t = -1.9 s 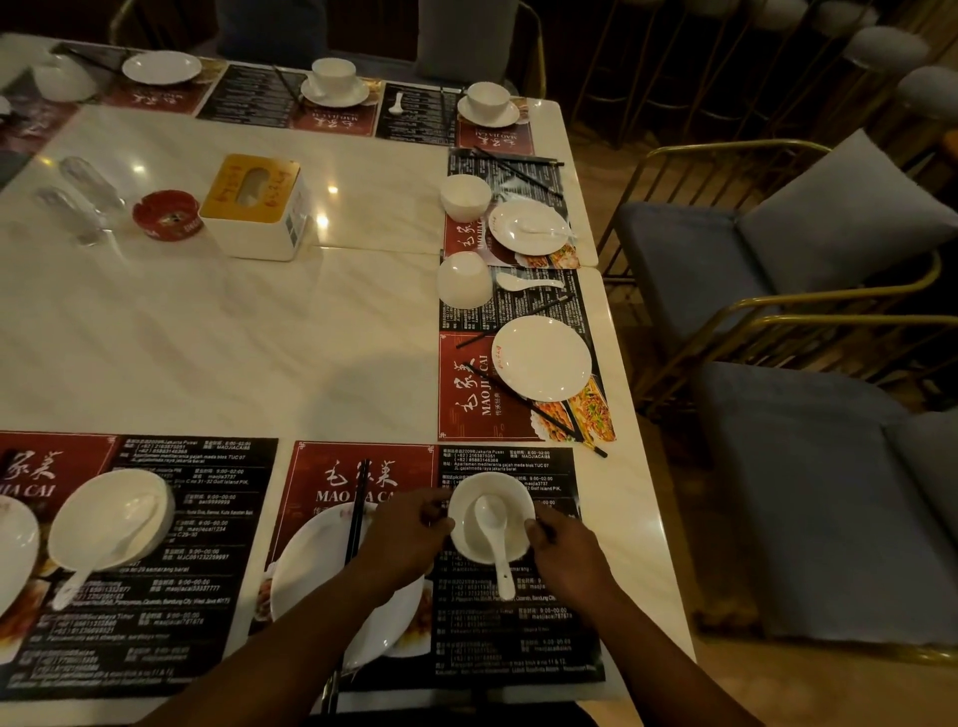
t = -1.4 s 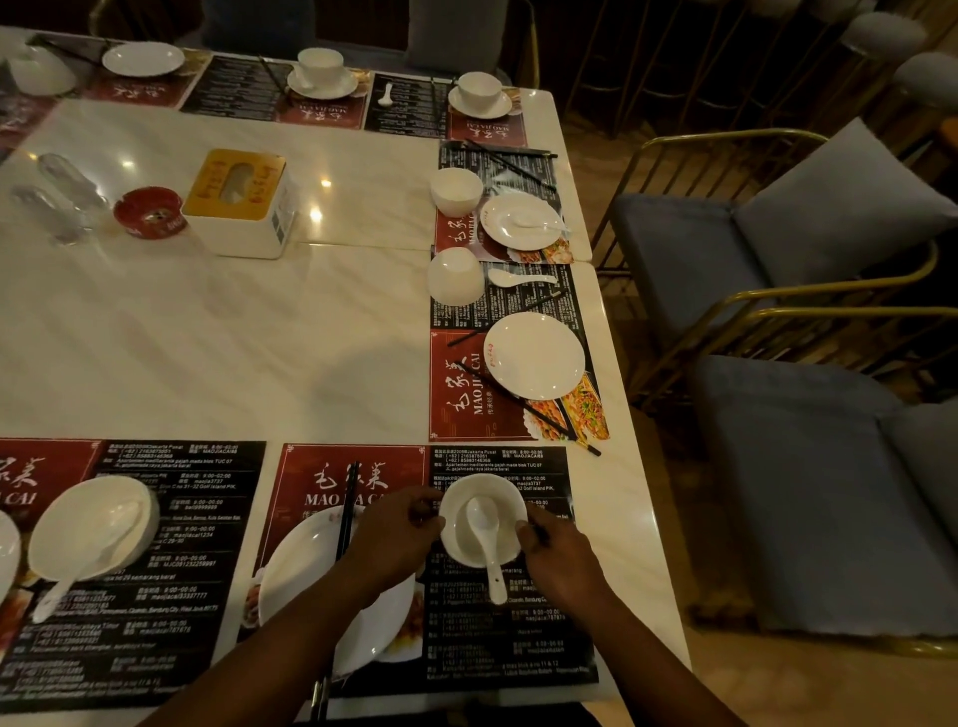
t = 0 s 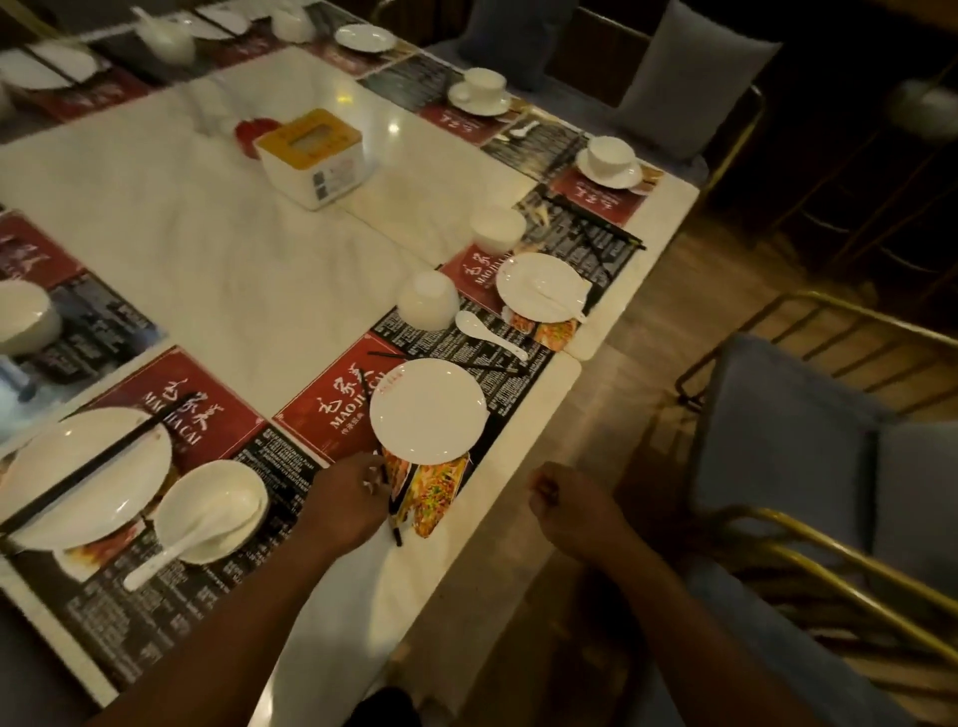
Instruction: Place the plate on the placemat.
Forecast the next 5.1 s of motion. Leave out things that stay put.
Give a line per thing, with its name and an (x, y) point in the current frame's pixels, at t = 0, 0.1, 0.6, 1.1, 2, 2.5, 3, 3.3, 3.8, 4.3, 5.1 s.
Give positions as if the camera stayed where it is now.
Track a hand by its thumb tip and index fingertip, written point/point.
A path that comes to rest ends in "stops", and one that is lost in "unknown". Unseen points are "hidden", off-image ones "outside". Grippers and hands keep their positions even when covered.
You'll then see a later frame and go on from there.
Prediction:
white plate with red logo: (428, 411) (428, 411) (428, 411) (434, 413) (424, 432) stops
black chopstick with gold band: (385, 465) (385, 465) (385, 465) (385, 465) (385, 465) (392, 441) (424, 440) (419, 436) stops
black chopstick with gold band: (442, 361) (442, 361) (442, 361) (442, 361) (442, 361) (436, 360) (440, 419) (426, 424) stops
left hand: (384, 487)/(386, 473) (382, 479)/(375, 463) (385, 438)/(380, 440) (405, 451)/(400, 448) (389, 485)/(374, 477) (414, 458)/(414, 455) (442, 446)/(444, 454) (396, 462)/(392, 460) (390, 463)/(372, 461) stops
right hand: (532, 494)/(530, 497) (525, 465)/(518, 464) (489, 376)/(490, 381) (470, 379)/(468, 374) (469, 375)/(467, 377) (466, 367)/(460, 369) (435, 420)/(432, 412) (422, 429)/(424, 420) (413, 450)/(418, 416) (416, 438)/(425, 424) (421, 408)/(425, 397)

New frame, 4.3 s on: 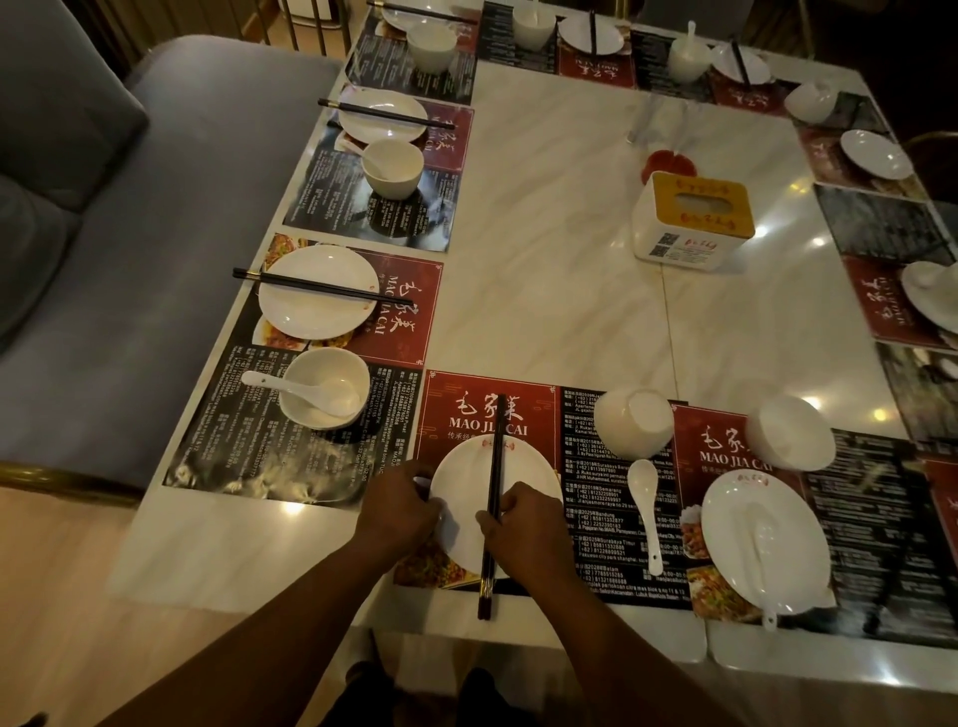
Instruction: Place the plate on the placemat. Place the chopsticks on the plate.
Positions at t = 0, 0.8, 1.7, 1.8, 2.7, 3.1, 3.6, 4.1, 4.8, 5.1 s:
black chopstick with gold band: (491, 507) (491, 507) (482, 507) (483, 507) (517, 513) stops
black chopstick with gold band: (497, 507) (497, 507) (488, 507) (489, 507) (523, 513) stops
small white bowl: (635, 421) (635, 421) (635, 421) (635, 421) (632, 418) (624, 406) (615, 411) (598, 426) (611, 429) (612, 431)
white soup spoon: (647, 511) (647, 511) (647, 511) (647, 511) (647, 511) (647, 511) (647, 511) (647, 511) (672, 476) (643, 456)
left hand: (440, 501)/(441, 481) (442, 498)/(438, 477) (428, 497)/(427, 481) (429, 496)/(427, 479) (499, 434)/(497, 420) (537, 433)/(542, 400) (580, 397)/(593, 389) (564, 402)/(556, 395) (568, 398)/(561, 386) (556, 399)/(543, 383)
right hand: (480, 506)/(500, 505) (511, 491)/(527, 486) (551, 504)/(548, 489) (551, 504)/(549, 489) (609, 439)/(665, 396) (610, 414)/(657, 375) (624, 392)/(609, 393) (656, 418)/(653, 428) (665, 489)/(684, 478) (638, 446)/(655, 445)

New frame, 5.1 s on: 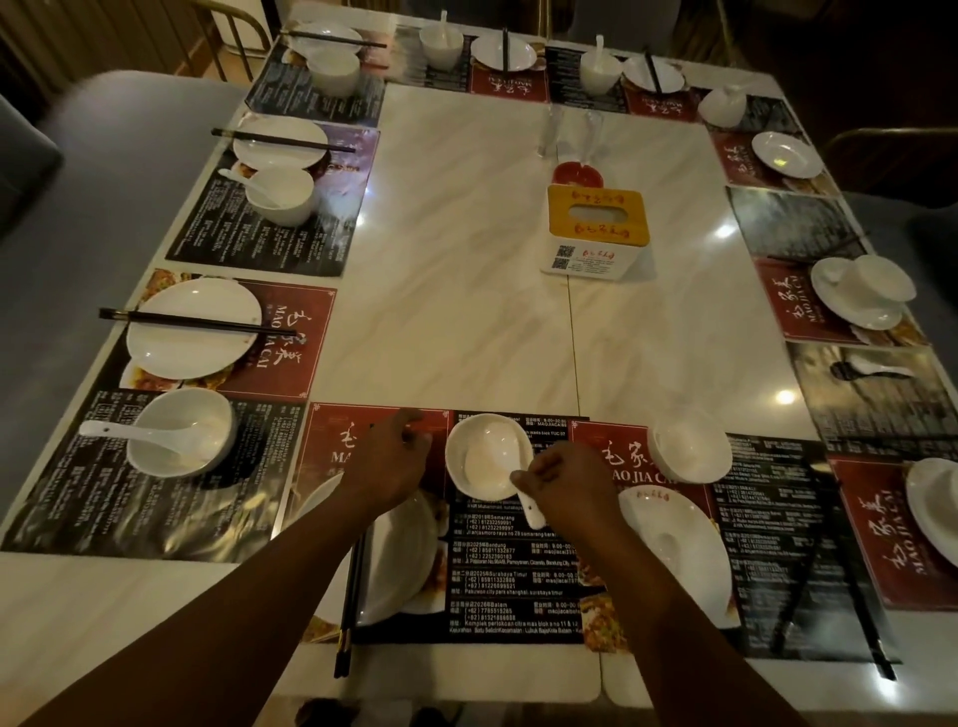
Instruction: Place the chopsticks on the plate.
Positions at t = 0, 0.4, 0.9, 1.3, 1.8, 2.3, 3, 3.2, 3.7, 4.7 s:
white soup spoon: (518, 483) (494, 487) (495, 478) (495, 487) (494, 494) stops
left hand: (429, 428)/(422, 410) (410, 442)/(403, 419) (438, 453)/(445, 442) (440, 458)/(463, 444) (443, 479)/(464, 457) (442, 483)/(468, 463) (440, 485)/(467, 468) (441, 487)/(469, 470) (410, 486)/(424, 462) (411, 525)/(426, 505)
right hand: (513, 473)/(530, 470) (494, 485)/(521, 483) (527, 441)/(539, 434) (534, 462)/(533, 454) (534, 469)/(531, 458) (540, 468)/(533, 460) (510, 521)/(535, 485) (508, 525)/(531, 487) (528, 483)/(537, 460) (661, 560)/(658, 550)

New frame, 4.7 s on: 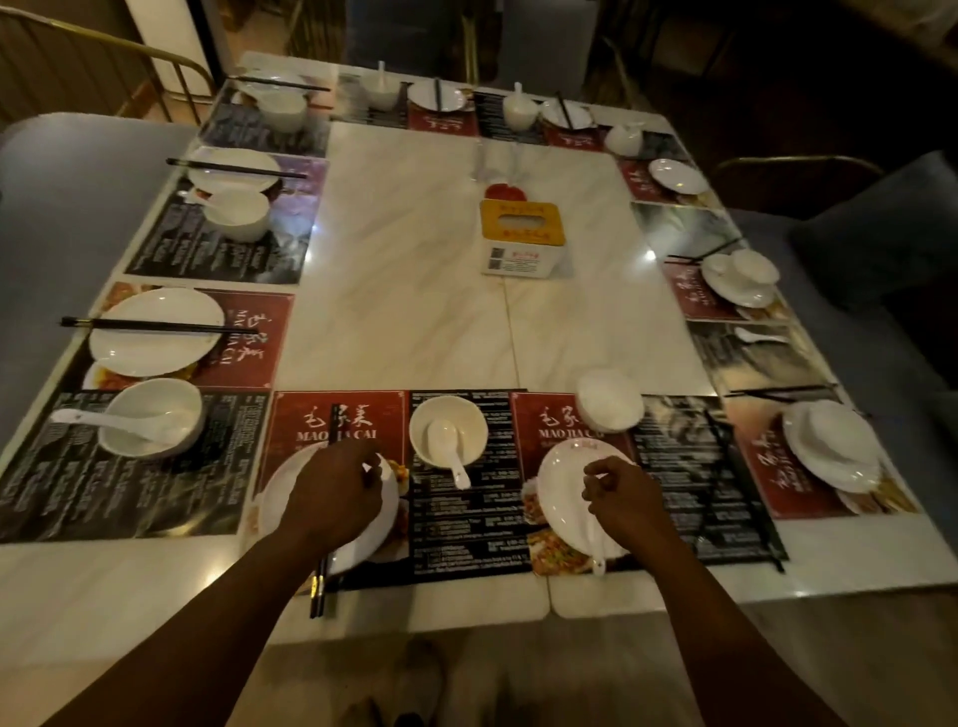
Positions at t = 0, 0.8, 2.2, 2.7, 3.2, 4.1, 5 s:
small white bowl: (609, 400) (609, 400) (691, 421) stops
white soup spoon: (596, 535) (596, 535) (596, 535) (596, 535) (596, 535) (666, 469) (702, 444)
left hand: (373, 471)/(385, 454) (580, 471)/(588, 446) (681, 447)/(686, 413) (686, 452)/(688, 418) (622, 437)/(620, 419) (573, 459)/(570, 436) (605, 457)/(599, 433)
right hand: (587, 485)/(584, 478) (692, 487)/(687, 487) (715, 432)/(710, 434) (715, 436)/(711, 437) (706, 445)/(708, 445) (666, 479)/(680, 476) (699, 437)/(723, 447)

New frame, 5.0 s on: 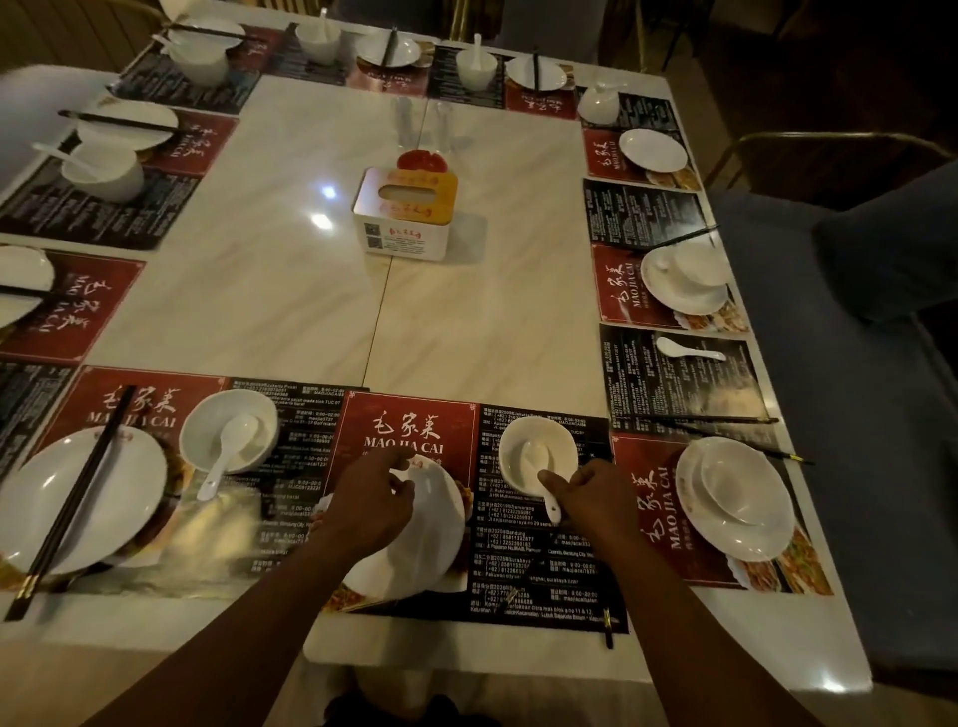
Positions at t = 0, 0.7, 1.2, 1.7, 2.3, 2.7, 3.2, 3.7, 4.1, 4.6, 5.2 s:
black chopstick with gold band: hidden hidden hidden hidden hidden (538, 567) (529, 626) (465, 595) (381, 558) (384, 542) (395, 533)
black chopstick with gold band: (605, 592) (605, 592) (605, 592) (605, 592) (605, 592) (605, 592) (606, 580) (608, 570) (525, 645) (410, 552) (392, 534)
left hand: (408, 481)/(412, 452) (334, 499)/(341, 498) (331, 501)/(340, 486) (332, 502)/(339, 486) (342, 493)/(348, 479) (442, 507)/(450, 497) (547, 569)/(547, 575) (483, 585)/(481, 575) (385, 538)/(383, 531) (385, 521)/(388, 519) (393, 517)/(396, 509)
right hand: (540, 470)/(569, 486) (454, 524)/(457, 524) (460, 525)/(459, 529) (463, 521)/(462, 527) (493, 543)/(491, 544) (540, 550)/(546, 574) (532, 617)/(533, 614) (587, 540)/(597, 537) (530, 631)/(535, 634) (410, 549)/(421, 541) (395, 541)/(401, 534)

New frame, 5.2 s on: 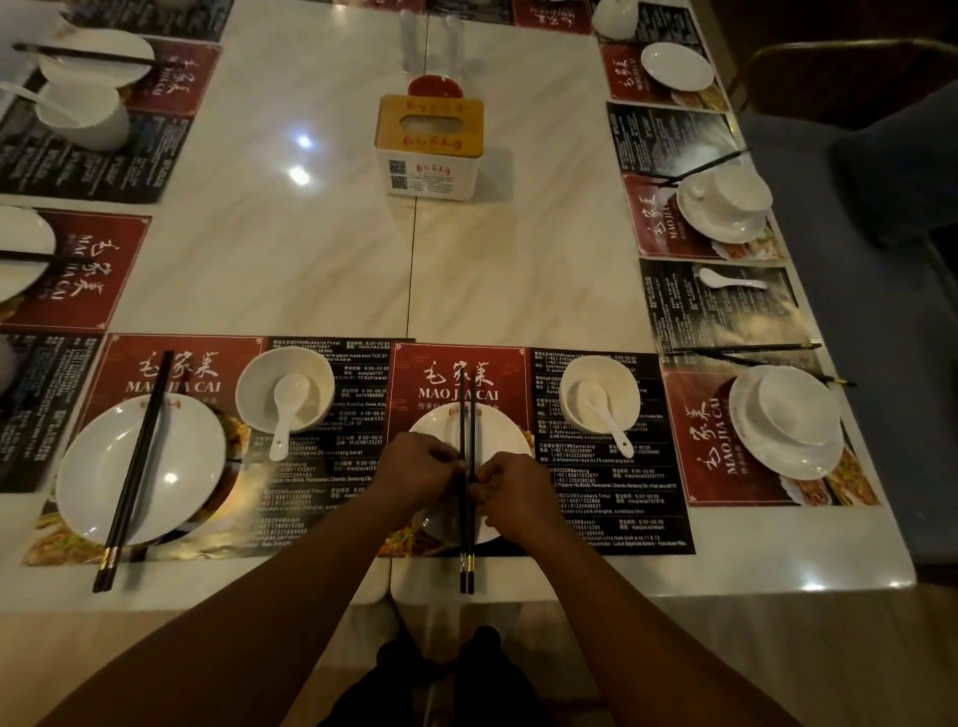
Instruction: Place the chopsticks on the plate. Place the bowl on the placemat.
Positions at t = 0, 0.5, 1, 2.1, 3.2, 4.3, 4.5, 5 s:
small white bowl: (599, 394) (599, 394) (599, 394) (600, 394) (602, 420) (591, 423) stops
white soup spoon: (605, 415) (605, 415) (605, 415) (608, 416) (616, 442) (626, 436) stops
left hand: (461, 464)/(463, 457) (462, 463)/(466, 457) (464, 463)/(466, 460) (565, 395)/(577, 383) (563, 439)/(578, 414) (728, 368)/(733, 360) (746, 360)/(741, 350) (748, 379)/(744, 371)
right hand: (467, 487)/(474, 480) (466, 487)/(472, 478) (469, 487)/(472, 479) (633, 393)/(621, 393) (637, 419)/(624, 418) (837, 372)/(835, 367) (852, 351)/(848, 347) (814, 317)/(809, 315)

